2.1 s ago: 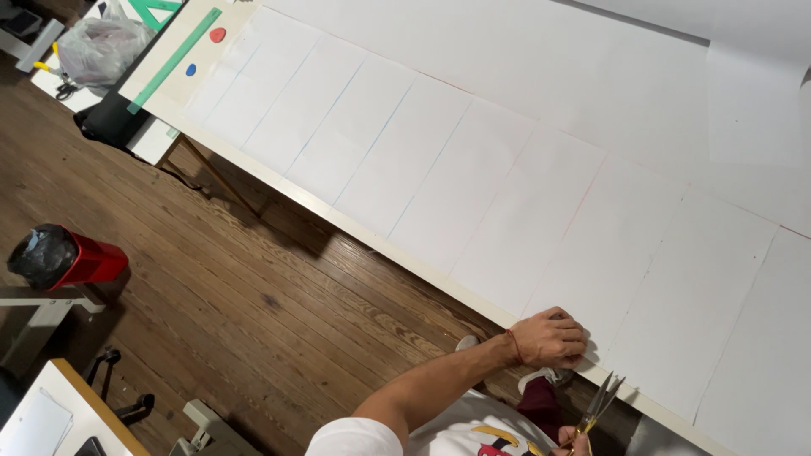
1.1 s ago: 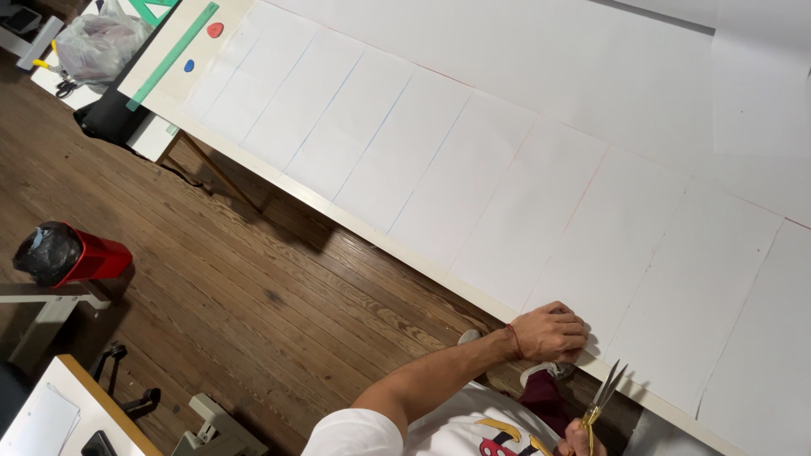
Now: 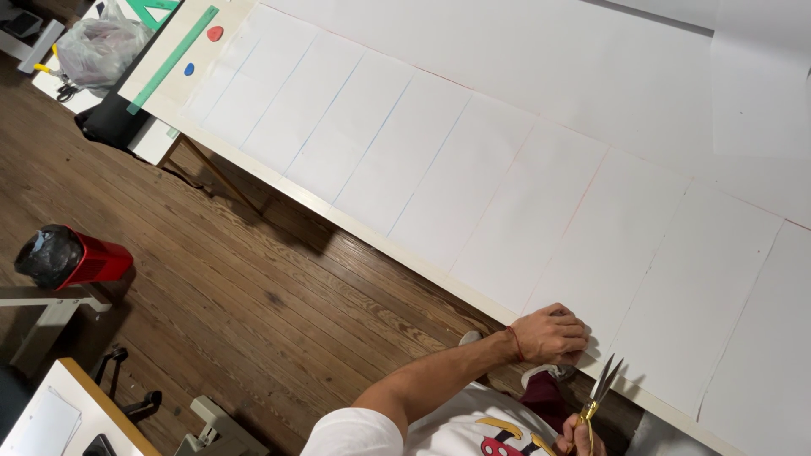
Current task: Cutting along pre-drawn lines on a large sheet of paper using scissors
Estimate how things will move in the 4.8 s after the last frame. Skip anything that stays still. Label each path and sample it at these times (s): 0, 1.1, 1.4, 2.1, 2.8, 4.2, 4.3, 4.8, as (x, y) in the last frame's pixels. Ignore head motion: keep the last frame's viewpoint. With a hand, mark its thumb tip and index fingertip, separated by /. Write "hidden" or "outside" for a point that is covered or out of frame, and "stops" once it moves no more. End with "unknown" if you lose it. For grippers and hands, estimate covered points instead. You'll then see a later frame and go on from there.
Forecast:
gold-handled scissors: (593, 404) (593, 405) (594, 404) (593, 414) (603, 420) (585, 405) stops
left hand: (583, 352)/(584, 345) (583, 353)/(585, 346) (583, 354)/(586, 346) (584, 350)/(584, 345) (584, 359)/(582, 350) (606, 357)/(601, 360) stops
right hand: (582, 416)/(566, 441) (582, 417)/(565, 441) (583, 416)/(566, 436) (574, 425)/(565, 444) (595, 435)/(574, 448) (570, 417)/(556, 438) stops

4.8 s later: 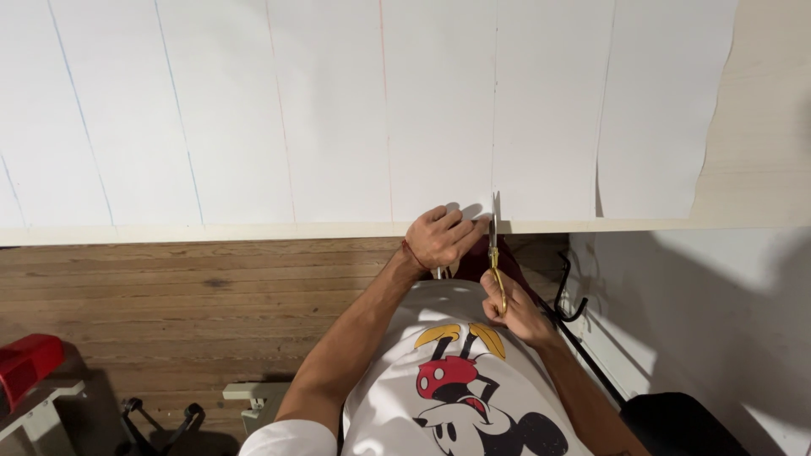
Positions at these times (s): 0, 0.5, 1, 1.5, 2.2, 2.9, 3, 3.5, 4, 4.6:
gold-handled scissors: (494, 255) (491, 249) (492, 241) (494, 235) (495, 223) (495, 217) (493, 215) (496, 203) (496, 185) (496, 162)
right hand: (485, 276)/(483, 297) (481, 272)/(478, 293) (482, 260)/(477, 285) (486, 255)/(471, 271) (489, 240)/(470, 253) (489, 233)/(475, 252) (489, 233)/(475, 250) (487, 211)/(471, 234) (488, 200)/(476, 222) (487, 176)/(482, 200)

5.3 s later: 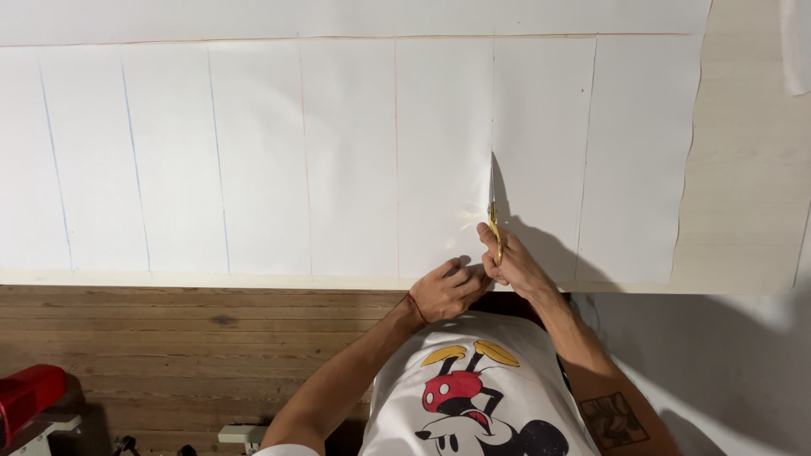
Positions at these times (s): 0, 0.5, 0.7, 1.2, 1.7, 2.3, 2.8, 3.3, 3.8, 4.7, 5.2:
gold-handled scissors: (493, 210) (493, 188) (494, 178) (495, 154) (494, 140) (492, 129) (494, 134) (498, 123) (497, 107) (500, 110) (685, 233)
long lined paper sheet: (284, 158) (284, 158) (284, 158) (284, 158) (284, 158) (284, 158) (282, 166) (284, 166) (221, 173) stops
left hand: (481, 295)/(483, 283) (484, 290)/(492, 278) (484, 290)/(492, 278) (484, 290)/(493, 278) (484, 290)/(493, 278) (482, 293)/(492, 277) (481, 295)/(494, 282) (484, 293)/(496, 283) (484, 294)/(496, 283) (486, 295)/(494, 285) (505, 293)/(502, 291)
right hand: (482, 224)/(480, 244) (483, 200)/(483, 221) (484, 190)/(484, 211) (482, 163)/(484, 185) (481, 147)/(483, 171) (482, 137)/(482, 163) (484, 143)/(484, 168) (487, 129)/(490, 159) (489, 109)/(490, 141) (503, 111)/(498, 151) (639, 231)/(652, 228)

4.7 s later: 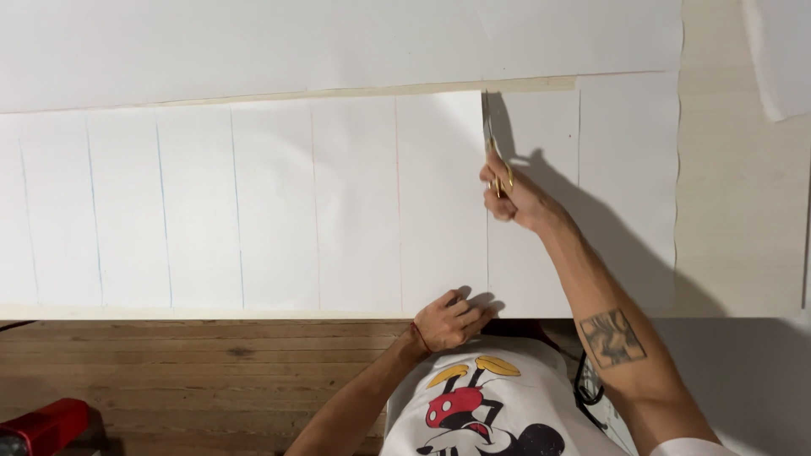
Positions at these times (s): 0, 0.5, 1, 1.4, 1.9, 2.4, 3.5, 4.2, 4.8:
gold-handled scissors: (492, 147) (679, 257) (690, 248) (721, 222) (710, 224) (511, 325) (411, 341) (406, 340) (402, 335)
paper strip with wavy edge: (627, 190) (627, 190) (629, 216) (663, 177) (623, 212) (623, 212) hidden hidden hidden
rectangular white paper strip: (533, 199) (533, 199) (558, 176) (606, 212) (628, 203) stops
left hand: (486, 321)/(495, 311) (507, 319)/(504, 317) (558, 297)/(558, 295) (609, 336)/(596, 326) (588, 331)/(583, 320) (391, 316)/(386, 305) (377, 315)/(379, 314) stops
right hand: (494, 148)/(492, 183) (633, 256)/(647, 253) (666, 261)/(659, 270) (663, 246)/(694, 248) (666, 240)/(702, 241) (518, 355)/(517, 382) (400, 358)/(400, 375) (393, 357)/(394, 378) (394, 349)/(390, 369)

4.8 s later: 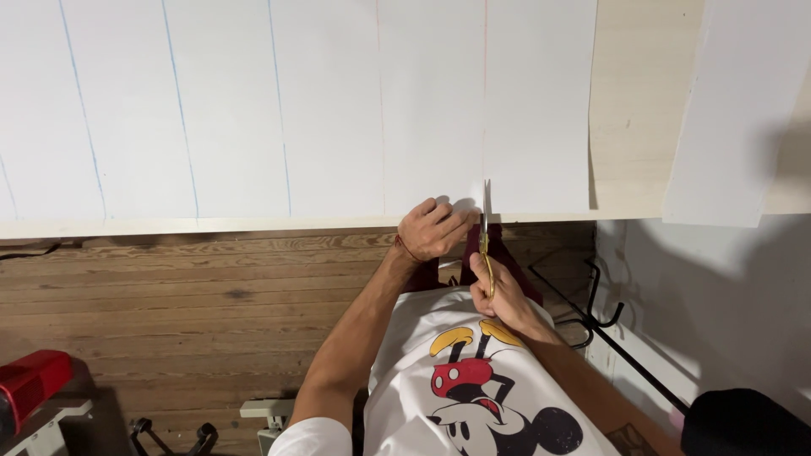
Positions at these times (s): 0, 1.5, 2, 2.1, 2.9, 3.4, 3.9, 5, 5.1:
gold-handled scissors: (484, 242) (486, 209) (486, 203) (486, 199) (489, 165) (490, 129) (489, 97) (491, 30) (492, 23)
left hand: (474, 220)/(474, 215) (469, 227)/(465, 228) (471, 227)/(472, 220) (470, 228)/(471, 221) (470, 229)/(473, 220) (470, 229)/(482, 213) (467, 223)/(485, 208) stops
right hand: (478, 256)/(469, 281) (478, 218)/(458, 235) (480, 215)/(467, 235) (479, 210)/(465, 230) (478, 175)/(474, 202) (478, 140)/(477, 169) (477, 109)/(476, 139) (479, 38)/(476, 72) (480, 29)/(476, 65)

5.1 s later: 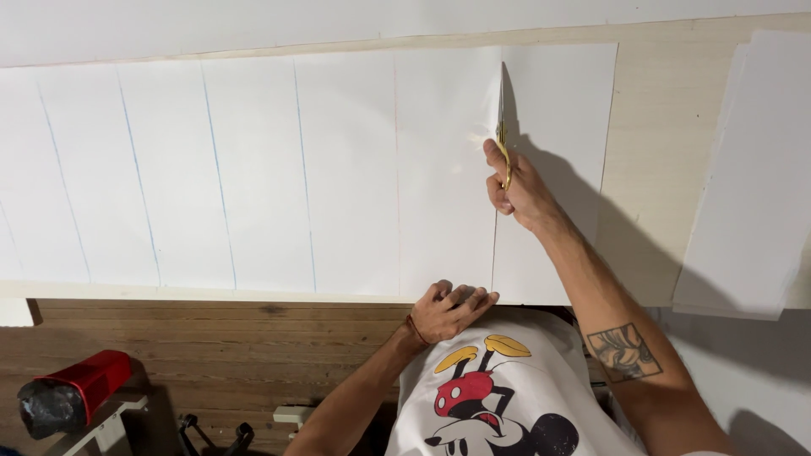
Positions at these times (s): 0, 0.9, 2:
gold-handled scissors: (502, 130) (498, 95) (677, 158)
long lined paper sheet: (304, 174) (304, 174) (245, 222)
left hand: (479, 307)/(495, 297) (480, 312)/(494, 299) (451, 302)/(441, 276)
right hand: (489, 140)/(488, 163) (483, 101)/(484, 127) (655, 189)/(680, 196)

